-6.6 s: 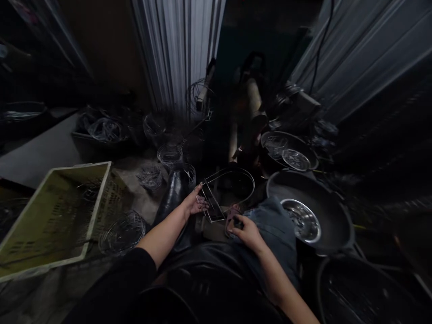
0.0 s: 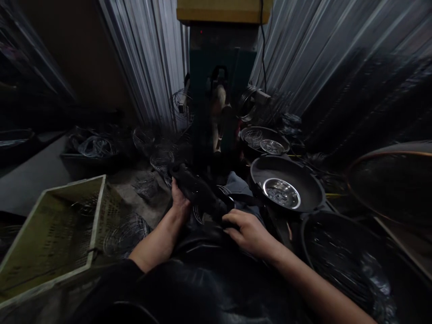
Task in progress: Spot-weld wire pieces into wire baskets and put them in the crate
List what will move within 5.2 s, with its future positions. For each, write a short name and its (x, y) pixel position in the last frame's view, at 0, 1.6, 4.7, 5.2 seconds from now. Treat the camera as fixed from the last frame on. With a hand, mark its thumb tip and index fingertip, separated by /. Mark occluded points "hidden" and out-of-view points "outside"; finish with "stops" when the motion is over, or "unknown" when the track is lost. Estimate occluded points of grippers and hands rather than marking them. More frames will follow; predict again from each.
black fabric pouch: (201, 192) (195, 194) (194, 187) (196, 187)
right hand: (229, 229)/(220, 222) (219, 208)/(214, 205) (217, 208)/(215, 206) (220, 207)/(217, 208)

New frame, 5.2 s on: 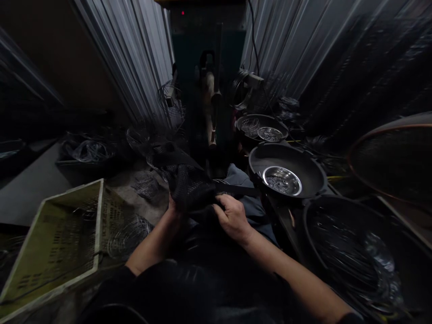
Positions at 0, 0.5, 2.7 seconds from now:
black fabric pouch: (190, 184) (186, 184) (188, 196)
right hand: (216, 203)/(213, 204) (214, 205)/(211, 202) (213, 199)/(209, 189)

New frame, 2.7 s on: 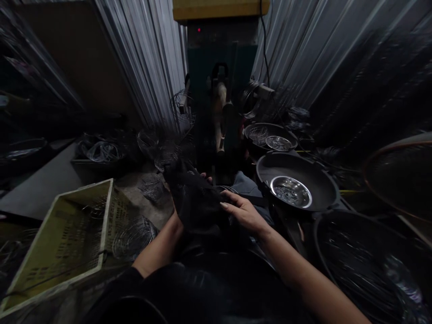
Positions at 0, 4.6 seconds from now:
left hand: (183, 181)/(194, 173) (217, 200)/(209, 202)
right hand: (222, 204)/(217, 195) (308, 217)/(311, 215)

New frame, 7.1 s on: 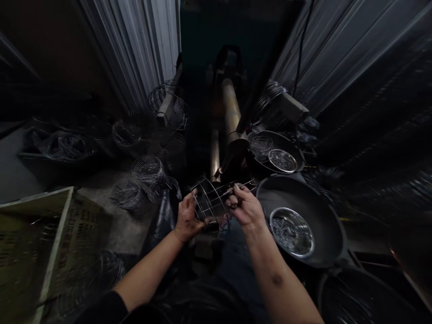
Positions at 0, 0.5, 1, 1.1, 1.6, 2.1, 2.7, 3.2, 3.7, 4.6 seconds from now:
wire basket: (215, 200) (217, 194) (218, 186) (218, 186) (217, 182) (213, 186) (212, 181) (211, 180) (213, 180) (210, 204)
left hand: (209, 216)/(195, 191) (213, 208)/(198, 182) (215, 200)/(199, 174) (215, 199)/(200, 173) (215, 197)/(200, 170) (216, 202)/(195, 176) (216, 197)/(193, 171) (218, 196)/(193, 170) (219, 196)/(193, 169) (214, 184)/(209, 183)
right hand: (233, 186)/(236, 188) (231, 177)/(234, 181) (231, 167)/(234, 173) (230, 165)/(234, 171) (229, 165)/(232, 171) (235, 172)/(236, 175) (232, 163)/(235, 168) unknown

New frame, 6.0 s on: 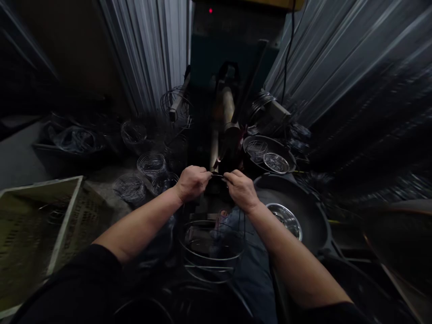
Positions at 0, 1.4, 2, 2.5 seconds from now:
wire basket: (212, 232) (219, 216) (215, 212) (213, 210)
left hand: (211, 178)/(210, 178) (213, 163)/(213, 164) (207, 163)/(208, 161) (207, 163)/(207, 162)
right hand: (224, 179)/(222, 179) (226, 165)/(224, 166) (230, 165)/(233, 168) (231, 166)/(234, 170)

